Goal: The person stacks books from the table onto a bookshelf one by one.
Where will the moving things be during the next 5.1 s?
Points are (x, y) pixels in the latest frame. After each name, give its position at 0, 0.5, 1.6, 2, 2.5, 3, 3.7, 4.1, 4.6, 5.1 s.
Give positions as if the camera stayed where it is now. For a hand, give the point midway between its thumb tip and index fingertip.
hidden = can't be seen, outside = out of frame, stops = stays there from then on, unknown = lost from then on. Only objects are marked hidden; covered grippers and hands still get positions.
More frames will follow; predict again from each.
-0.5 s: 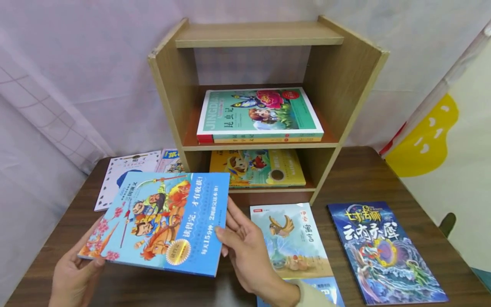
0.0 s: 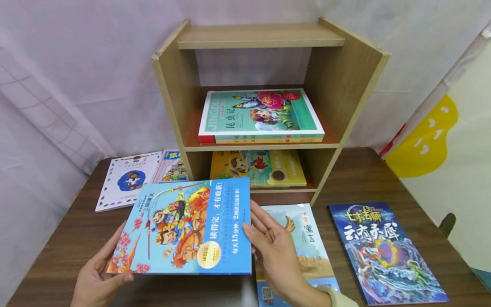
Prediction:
blue book with cartoon warriors on horseback: (186, 223) (208, 227) (249, 215) (258, 205) (261, 191) (259, 183) (258, 178) (257, 176) (257, 172) (257, 169)
left hand: (143, 244) (162, 246) (208, 234) (219, 221) (226, 206) (224, 197) (225, 194) (224, 198) (224, 193) (224, 193)
right hand: (254, 210) (277, 238) (307, 227) (313, 217) (312, 204) (308, 194) (307, 192) (308, 198) stops

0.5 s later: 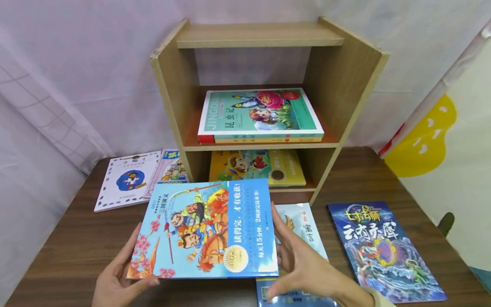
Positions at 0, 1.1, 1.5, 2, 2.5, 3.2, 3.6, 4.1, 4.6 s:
blue book with cartoon warriors on horseback: (207, 227) (249, 214) (257, 205) (260, 191) (259, 183) (257, 177) (256, 176) (256, 172) (256, 168)
left hand: (161, 246) (208, 234) (219, 221) (225, 206) (224, 197) (225, 194) (223, 197) (223, 193) (224, 193)
right hand: (277, 238) (306, 226) (312, 216) (312, 204) (308, 193) (306, 191) (308, 197) stops

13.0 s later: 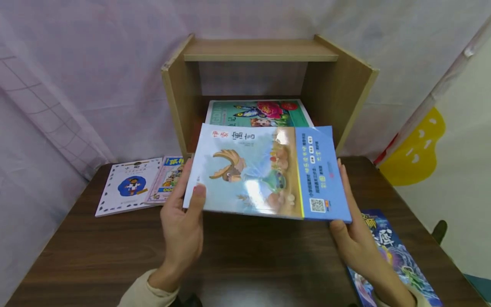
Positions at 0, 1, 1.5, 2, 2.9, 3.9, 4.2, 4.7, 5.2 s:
pale blue fable book with a bird and bottle: (267, 169) (265, 141) (264, 133) (263, 132) (260, 125) (259, 120) stops
left hand: (205, 171) (221, 154) (221, 145) (221, 148) (215, 152) (214, 155) (214, 156) (215, 153) (215, 152)
right hand: (340, 189) (333, 154) (330, 144) (330, 149) (327, 153) (325, 158) stops

